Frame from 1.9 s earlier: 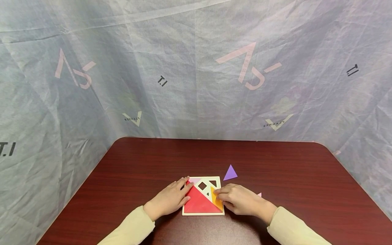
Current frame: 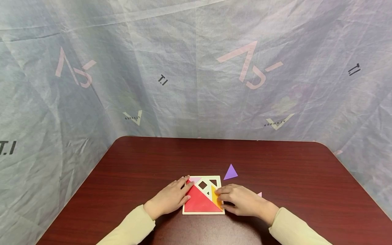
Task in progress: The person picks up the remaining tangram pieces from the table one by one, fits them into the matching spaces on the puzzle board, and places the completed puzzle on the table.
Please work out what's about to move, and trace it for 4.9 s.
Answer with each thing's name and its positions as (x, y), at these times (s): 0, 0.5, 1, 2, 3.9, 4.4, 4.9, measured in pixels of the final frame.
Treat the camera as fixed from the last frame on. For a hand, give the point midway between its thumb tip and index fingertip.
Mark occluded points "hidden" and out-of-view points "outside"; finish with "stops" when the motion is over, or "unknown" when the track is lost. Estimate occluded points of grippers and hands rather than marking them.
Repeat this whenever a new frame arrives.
right hand: (221, 205) (221, 205) (222, 204) (231, 196) (238, 202) stops

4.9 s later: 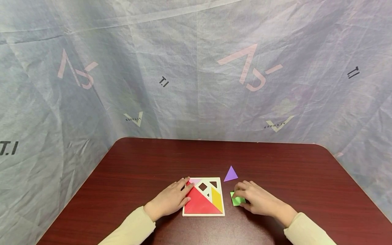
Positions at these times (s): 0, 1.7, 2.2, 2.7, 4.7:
green square tangram piece: (237, 199) (239, 200) (240, 200) (239, 200) (227, 190)
right hand: (238, 203) (236, 201) (237, 196) (238, 196) (227, 186)

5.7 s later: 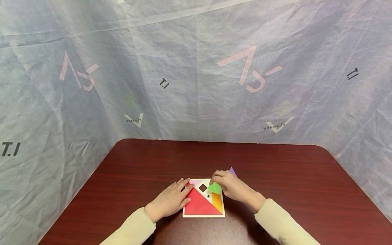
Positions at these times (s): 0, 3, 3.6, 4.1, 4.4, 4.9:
green square tangram piece: (214, 188) (203, 185) stops
right hand: (215, 185) (205, 185) (203, 187) stops

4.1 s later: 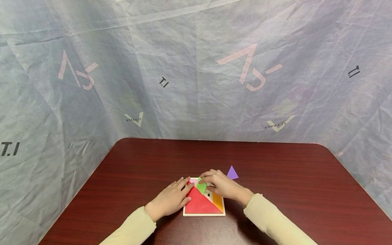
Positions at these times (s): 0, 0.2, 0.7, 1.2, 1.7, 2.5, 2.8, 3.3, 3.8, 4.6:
right hand: (203, 187) (203, 187) (205, 188) (206, 189) (207, 188) (206, 189) (206, 190) (207, 189) (211, 185) (226, 184)

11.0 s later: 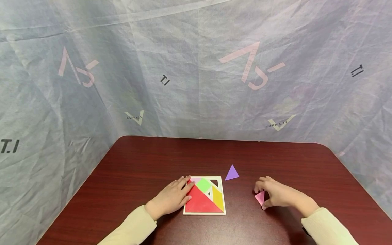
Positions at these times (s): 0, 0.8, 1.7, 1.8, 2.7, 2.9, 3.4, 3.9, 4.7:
pink triangle tangram piece: (260, 198) (260, 196) (260, 195) (260, 195) (258, 194) (256, 194) (253, 194) (248, 194) (237, 192)
right hand: (260, 202) (260, 202) (260, 198) (259, 198) (259, 193) (257, 194) (252, 193) (249, 193) (240, 191)

